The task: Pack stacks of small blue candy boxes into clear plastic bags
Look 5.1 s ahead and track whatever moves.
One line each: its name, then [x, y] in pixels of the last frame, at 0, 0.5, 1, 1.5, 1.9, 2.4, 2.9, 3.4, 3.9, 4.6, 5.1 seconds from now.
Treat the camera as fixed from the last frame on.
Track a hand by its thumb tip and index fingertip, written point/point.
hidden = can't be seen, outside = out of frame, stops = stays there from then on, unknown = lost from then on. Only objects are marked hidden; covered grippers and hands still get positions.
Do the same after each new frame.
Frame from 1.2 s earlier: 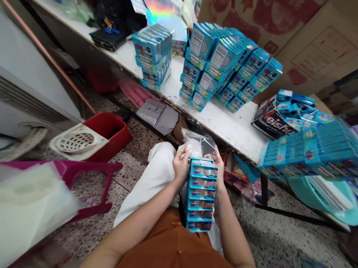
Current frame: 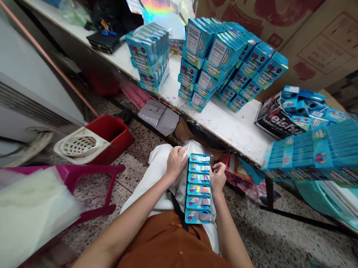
tray of blue candy boxes: [199, 189] [199, 188] [200, 188] [199, 188] [197, 186] [194, 186] [192, 187] [194, 157] [192, 184] [199, 190] [199, 189]
clear plastic bag: [195, 150] [199, 149] [200, 146] [201, 145] [199, 145] [200, 150] [196, 148] [194, 146] [198, 153] stops
left hand: [188, 155]/[187, 150] [192, 150]/[193, 151] [191, 154]/[192, 154] [186, 168]/[190, 165] [185, 161]/[182, 162] [185, 164]/[185, 167] [181, 167]/[184, 167] unknown
right hand: [210, 165]/[215, 164] [211, 157]/[208, 155] [211, 156]/[207, 156] [210, 173]/[208, 167] [209, 171]/[207, 166] [208, 162]/[207, 167] [208, 163]/[204, 168] [199, 161]/[198, 165] [208, 169]/[203, 173] [211, 169]/[210, 172] [210, 173]/[210, 177]

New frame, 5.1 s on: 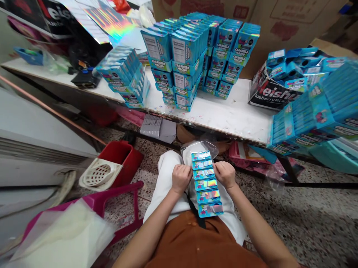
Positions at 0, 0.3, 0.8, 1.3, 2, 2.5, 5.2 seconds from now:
tray of blue candy boxes: [206, 184] [206, 183] [205, 183] [207, 189] [210, 182] [209, 183] outside
clear plastic bag: [200, 151] [200, 150] [199, 148] [199, 149] [206, 149] [205, 151] outside
left hand: [190, 168]/[190, 174] [189, 167]/[189, 169] [191, 163]/[193, 165] [193, 175]/[195, 177] [196, 165]/[194, 167] [196, 184]/[192, 188] outside/[61, 9]
right hand: [213, 166]/[215, 169] [213, 162]/[212, 160] [211, 159]/[208, 166] [215, 169]/[215, 178] [218, 163]/[219, 164] [221, 186]/[221, 187] unknown

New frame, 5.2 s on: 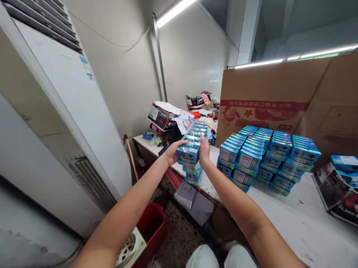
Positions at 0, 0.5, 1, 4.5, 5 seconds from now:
tray of blue candy boxes: [251, 153] [251, 153] [251, 153] outside outside
left hand: [189, 142]/[193, 144] [191, 140]/[193, 142] [180, 138]/[174, 135] outside outside

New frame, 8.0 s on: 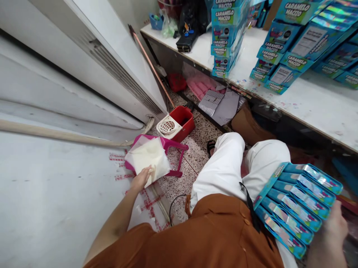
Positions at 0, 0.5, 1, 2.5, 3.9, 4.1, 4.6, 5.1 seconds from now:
tray of blue candy boxes: [298, 207] [298, 207] [298, 207] [298, 207] [293, 211] [300, 223] [309, 228] [282, 200]
clear plastic bag: [148, 158] [147, 160] [149, 151] outside [308, 149] [318, 152] [327, 164] [304, 150]
left hand: [149, 175]/[151, 167] [151, 167]/[148, 171] [150, 142]/[153, 149] [327, 129]/[344, 127] [290, 160]/[297, 152] [302, 159]/[306, 148] [303, 168]/[296, 152] [270, 163]/[274, 158]

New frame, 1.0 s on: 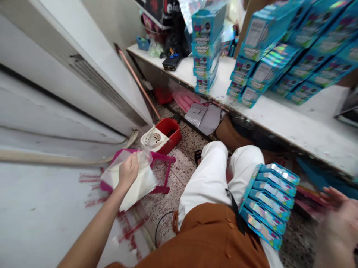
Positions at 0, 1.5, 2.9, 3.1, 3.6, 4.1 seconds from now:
tray of blue candy boxes: [270, 203] [270, 203] [271, 207] [276, 216] [282, 218] [262, 198]
clear plastic bag: [134, 165] [310, 141] [276, 151] [282, 153] [289, 162] [273, 152]
left hand: [136, 155]/[139, 163] [282, 135]/[293, 132] [265, 162]/[269, 154] [271, 159]/[274, 150] [273, 167]/[268, 155] [250, 166]/[253, 161]
right hand: [352, 202]/[330, 186] outside/[354, 136] [284, 175]/[282, 163] [294, 177]/[295, 163] [296, 183]/[295, 169] [279, 184]/[278, 171]

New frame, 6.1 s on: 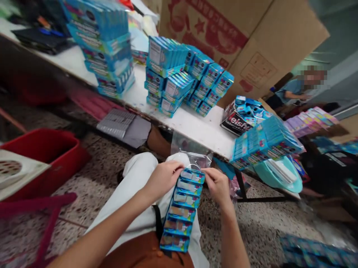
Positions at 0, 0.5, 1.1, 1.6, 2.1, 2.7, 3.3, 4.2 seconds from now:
tray of blue candy boxes: [183, 210] [182, 209] [183, 209] [183, 204] [185, 197] [186, 199] [186, 199] [182, 197]
clear plastic bag: [191, 153] [192, 155] [195, 159] [193, 156] [196, 153] [199, 154] [202, 156] [196, 154]
left hand: [182, 168]/[185, 169] [182, 171]/[186, 171] [183, 177]/[186, 176] [186, 171]/[188, 170] [185, 168]/[187, 161] [203, 169]/[203, 169] [198, 168]/[200, 169] [182, 164]/[182, 162]
right hand: [205, 173]/[199, 171] [209, 178]/[204, 171] [211, 186]/[205, 177] [208, 177]/[204, 173] [207, 176]/[207, 170] [208, 172]/[204, 171] [207, 175]/[202, 176] [197, 179]/[194, 174]

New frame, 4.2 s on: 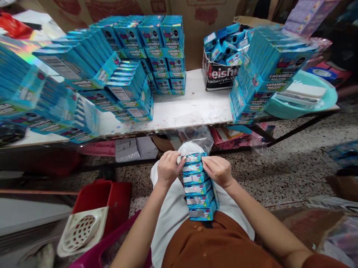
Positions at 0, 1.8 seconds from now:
tray of blue candy boxes: [199, 187] [209, 180]
clear plastic bag: [191, 141] [200, 133]
left hand: [184, 159]/[182, 156] [191, 165]/[191, 161]
right hand: [204, 163]/[199, 160] [210, 157]/[207, 159]

